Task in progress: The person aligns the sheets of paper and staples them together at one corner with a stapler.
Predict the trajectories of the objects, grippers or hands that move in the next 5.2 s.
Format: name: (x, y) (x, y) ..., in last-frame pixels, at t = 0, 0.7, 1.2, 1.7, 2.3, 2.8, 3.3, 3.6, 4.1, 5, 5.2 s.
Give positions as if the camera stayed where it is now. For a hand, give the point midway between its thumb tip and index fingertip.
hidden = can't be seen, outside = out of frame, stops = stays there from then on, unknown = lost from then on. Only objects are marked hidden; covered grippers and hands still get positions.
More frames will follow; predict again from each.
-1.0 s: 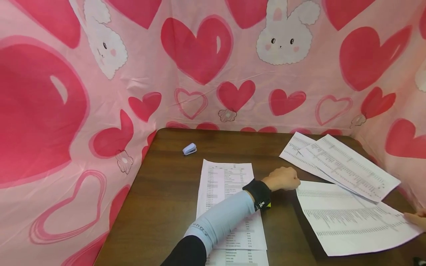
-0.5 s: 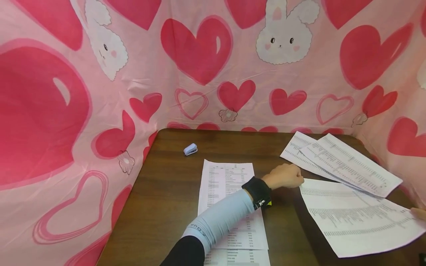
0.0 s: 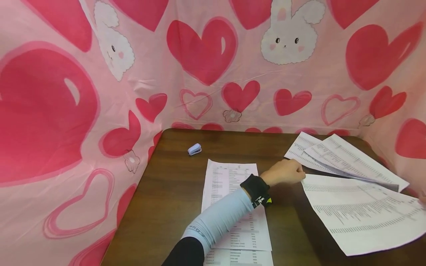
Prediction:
printed paper sheet: (363, 212) (351, 196) (342, 189) (323, 179) (306, 167) (298, 162) (283, 159) (276, 161) (265, 158) (244, 165) (240, 168)
left hand: (299, 179) (286, 169) (278, 167) (262, 164) (246, 166) (240, 167) (231, 172) (226, 177) (218, 183) (206, 198) (202, 202)
right hand: (300, 179) (289, 164) unknown

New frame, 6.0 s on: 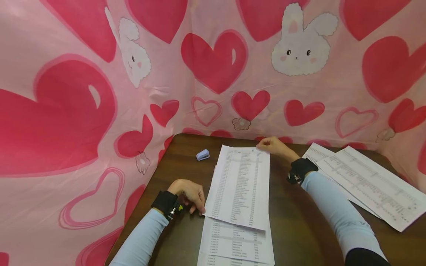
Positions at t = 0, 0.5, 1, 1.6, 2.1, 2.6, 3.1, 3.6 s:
printed paper sheet: (240, 185) (242, 195) (239, 198) (238, 202) (238, 201) (242, 202) stops
left hand: (199, 215) (201, 201) (206, 186) (206, 181) (217, 168) (236, 160) (256, 158) (268, 159)
right hand: (255, 148) (251, 156) (247, 158) (247, 163) (260, 158) (288, 154) (319, 155) (345, 164)

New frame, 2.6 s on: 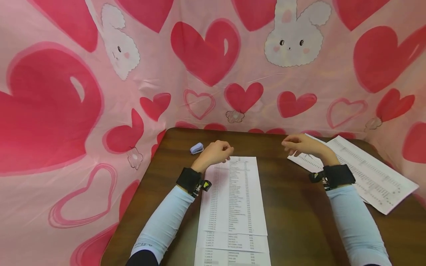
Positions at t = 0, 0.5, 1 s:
left hand: (230, 153) (250, 151) (262, 152)
right hand: (282, 146) (311, 147) (336, 155)

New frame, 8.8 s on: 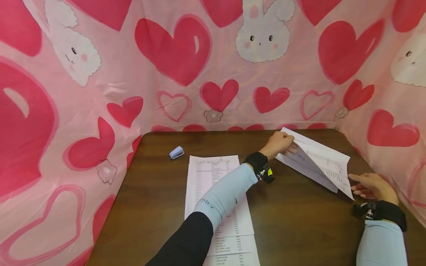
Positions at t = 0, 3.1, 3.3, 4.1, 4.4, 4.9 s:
printed paper sheet: (321, 160) (309, 147) (306, 144) (275, 134) (268, 132) (257, 132)
left hand: (292, 141) (271, 121) (267, 125) (241, 145) (229, 152) (224, 165)

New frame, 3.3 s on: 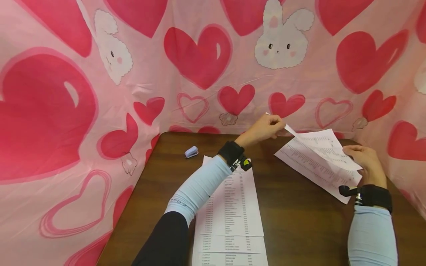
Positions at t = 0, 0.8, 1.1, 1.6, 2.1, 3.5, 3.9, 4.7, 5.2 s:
printed paper sheet: (322, 147) (292, 136) (283, 135) (272, 135) (261, 140) (246, 162) (244, 168) (236, 169) (233, 173)
left hand: (284, 128) (258, 145) (246, 151) (240, 164) (235, 175) (252, 213) (257, 217) (266, 216) (269, 213)

